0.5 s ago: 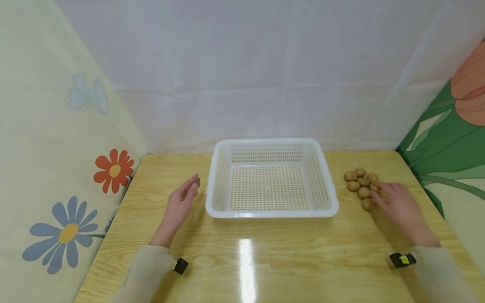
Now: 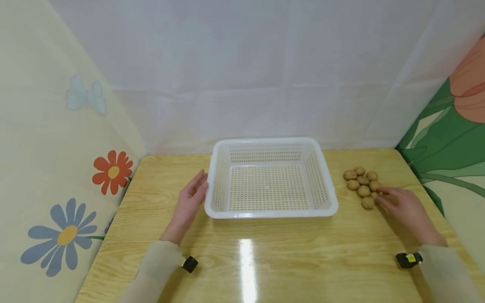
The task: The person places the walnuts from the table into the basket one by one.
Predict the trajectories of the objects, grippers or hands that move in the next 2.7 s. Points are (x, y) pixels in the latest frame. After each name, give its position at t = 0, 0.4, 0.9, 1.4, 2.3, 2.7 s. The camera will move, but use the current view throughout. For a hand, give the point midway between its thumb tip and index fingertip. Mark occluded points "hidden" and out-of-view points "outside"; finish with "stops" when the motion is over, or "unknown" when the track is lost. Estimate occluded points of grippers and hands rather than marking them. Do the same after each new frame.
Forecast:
brown walnut: (374, 196) (375, 196) (375, 194) (360, 181) (288, 154) (260, 156)
right hand: (369, 194) (368, 195) (368, 194) (354, 180) (280, 154) (251, 155)

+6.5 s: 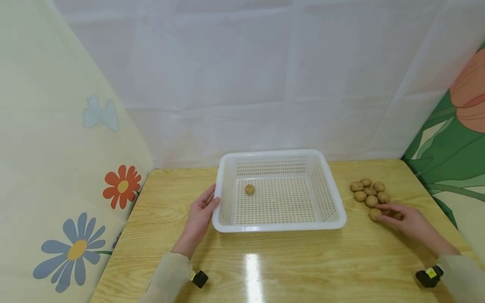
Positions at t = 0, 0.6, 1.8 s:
brown walnut: (375, 215) (370, 203) (287, 168)
right hand: (369, 214) (364, 201) (280, 169)

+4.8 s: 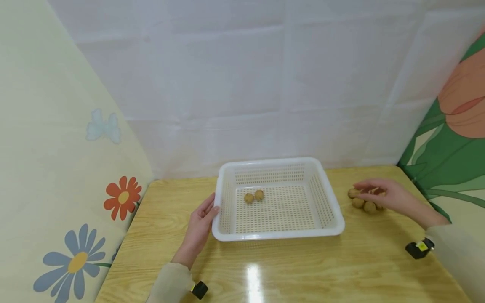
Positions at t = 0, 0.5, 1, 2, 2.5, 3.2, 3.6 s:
brown walnut: (379, 203) (379, 203) (380, 203) (379, 201) (362, 188) (315, 171) (291, 170)
right hand: (349, 191) (372, 197) (373, 202) (373, 200) (353, 186) (306, 170) (282, 170)

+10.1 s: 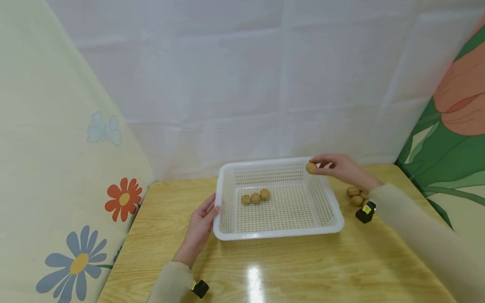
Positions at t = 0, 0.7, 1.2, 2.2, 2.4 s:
brown walnut: (311, 167) (278, 178) (271, 189) (270, 193) (270, 193)
right hand: (303, 167) (270, 178) (262, 188) (270, 178) (280, 172)

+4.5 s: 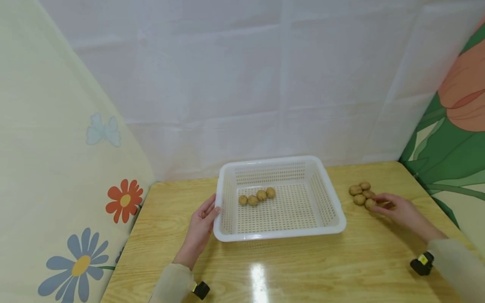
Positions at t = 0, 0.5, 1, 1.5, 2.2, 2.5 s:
brown walnut: (371, 204) (370, 204) (369, 205) (360, 194) (322, 180) (300, 179)
right hand: (364, 204) (364, 202) (363, 203) (353, 192) (314, 178) (292, 178)

